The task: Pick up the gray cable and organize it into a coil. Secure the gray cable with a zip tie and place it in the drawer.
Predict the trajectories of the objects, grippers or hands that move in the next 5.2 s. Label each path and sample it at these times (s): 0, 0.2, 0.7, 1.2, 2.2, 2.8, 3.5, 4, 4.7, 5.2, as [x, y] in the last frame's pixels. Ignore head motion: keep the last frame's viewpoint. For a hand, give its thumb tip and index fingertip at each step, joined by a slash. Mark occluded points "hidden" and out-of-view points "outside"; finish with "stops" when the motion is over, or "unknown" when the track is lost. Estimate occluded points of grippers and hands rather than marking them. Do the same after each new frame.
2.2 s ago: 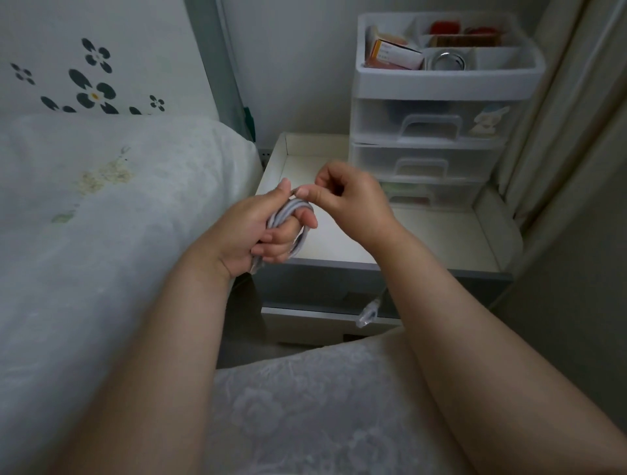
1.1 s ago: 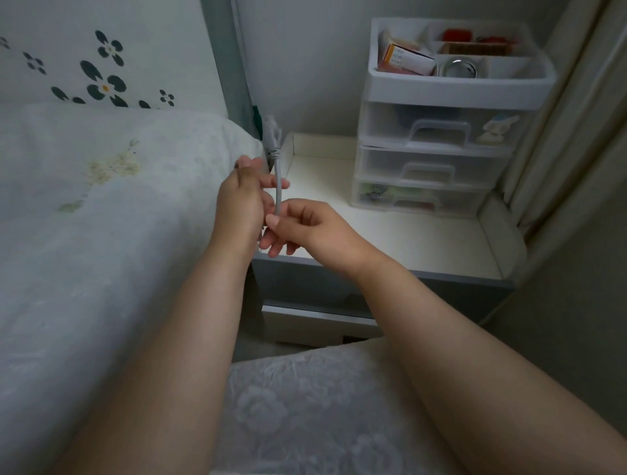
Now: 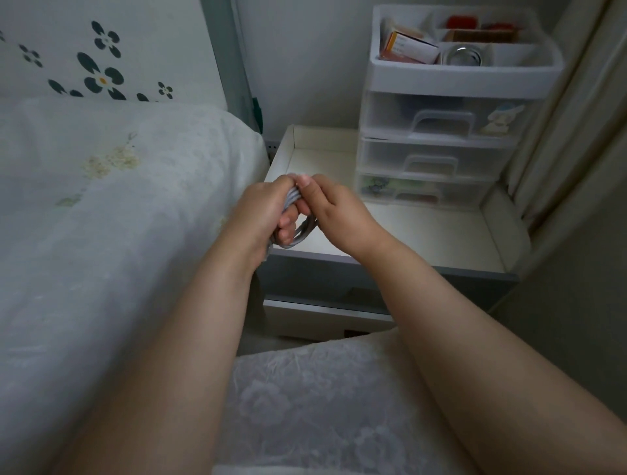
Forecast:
gray network cable: [293, 215] [288, 211] [303, 197] [333, 215] [352, 210] [338, 189] [351, 202] [336, 207] [347, 223] [344, 222]
white twist tie: hidden hidden hidden hidden [398, 169] [375, 183] [348, 201] [322, 177] [331, 186] [337, 192]
left hand: [296, 178]/[305, 210] [276, 169]/[291, 204] [278, 155]/[304, 199] [327, 178]/[337, 208] [337, 176]/[348, 204] [323, 154]/[326, 186] [331, 174]/[346, 202] [319, 171]/[338, 194] [344, 191]/[347, 204] [333, 185]/[348, 207]
right hand: [298, 174]/[304, 208] [297, 177]/[294, 206] [315, 169]/[314, 195] [348, 185]/[340, 209] [396, 180]/[385, 179] [349, 222]/[344, 227] [348, 194]/[348, 204] [334, 199]/[329, 172] [352, 190]/[347, 188] [346, 204]/[342, 192]

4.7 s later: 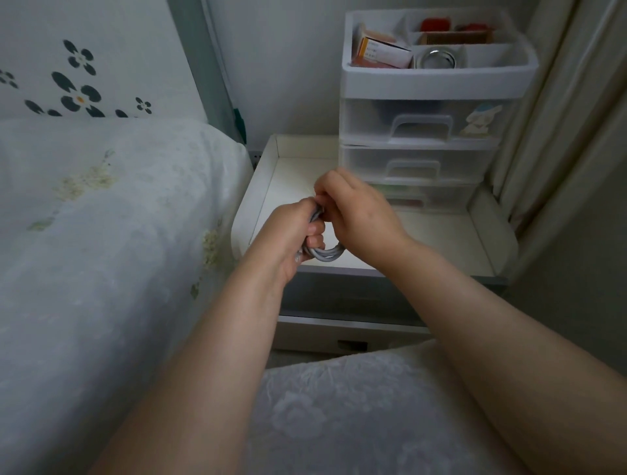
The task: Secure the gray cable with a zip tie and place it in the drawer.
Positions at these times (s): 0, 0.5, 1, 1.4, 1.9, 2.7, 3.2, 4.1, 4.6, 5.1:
gray network cable: [323, 235] [321, 234] [316, 232] [324, 240] [312, 247] [311, 294] [314, 297] [318, 277] [317, 272] [313, 224]
white twist tie: [305, 198] [312, 204] [319, 209] [324, 213] [316, 222] hidden hidden hidden hidden hidden
left hand: [319, 203]/[321, 216] [308, 197]/[324, 218] [304, 193]/[323, 215] [318, 203]/[327, 225] [318, 207]/[324, 232] [321, 281]/[326, 288] [329, 280]/[318, 292] [317, 264]/[310, 267] [329, 254]/[331, 265] [313, 225]/[323, 218]
right hand: [327, 201]/[322, 199] [322, 216]/[317, 204] [321, 201]/[318, 198] [324, 197]/[327, 198] [316, 207]/[317, 206] [323, 264]/[315, 256] [337, 267]/[338, 262] [324, 260]/[328, 261] [319, 232]/[332, 236] [321, 232]/[326, 228]

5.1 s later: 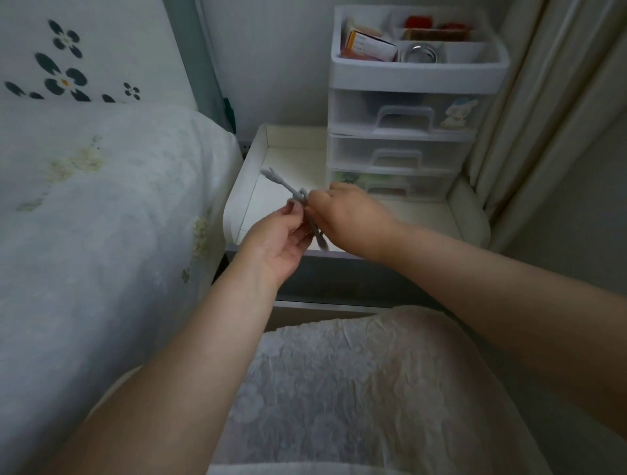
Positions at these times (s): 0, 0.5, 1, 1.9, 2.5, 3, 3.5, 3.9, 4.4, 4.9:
gray network cable: [304, 206] [301, 181] [307, 208] [313, 209] [324, 213] [304, 169] [307, 161] [342, 162] [385, 130] [373, 150]
white twist tie: hidden hidden [331, 205] [341, 205] [349, 211] [325, 153] [320, 137] [352, 149] hidden hidden
translucent plastic drawer: [398, 155] [398, 155] [398, 155] [398, 155] [398, 155] [395, 152] [404, 168] stops
left hand: [303, 207]/[313, 199] [284, 177]/[300, 170] [302, 205]/[306, 204] [293, 208]/[302, 194] [313, 215]/[316, 175] [297, 176]/[297, 165] [302, 170]/[305, 161] [320, 167]/[340, 172] [347, 167]/[350, 173] [349, 178]/[342, 168]
right hand: [311, 213]/[316, 209] [325, 182]/[330, 200] [336, 191]/[344, 212] [344, 202]/[348, 222] [353, 207]/[356, 223] [379, 135]/[378, 143] [392, 184]/[383, 179] [332, 200]/[329, 179] [388, 124]/[390, 125] [379, 146]/[379, 150]

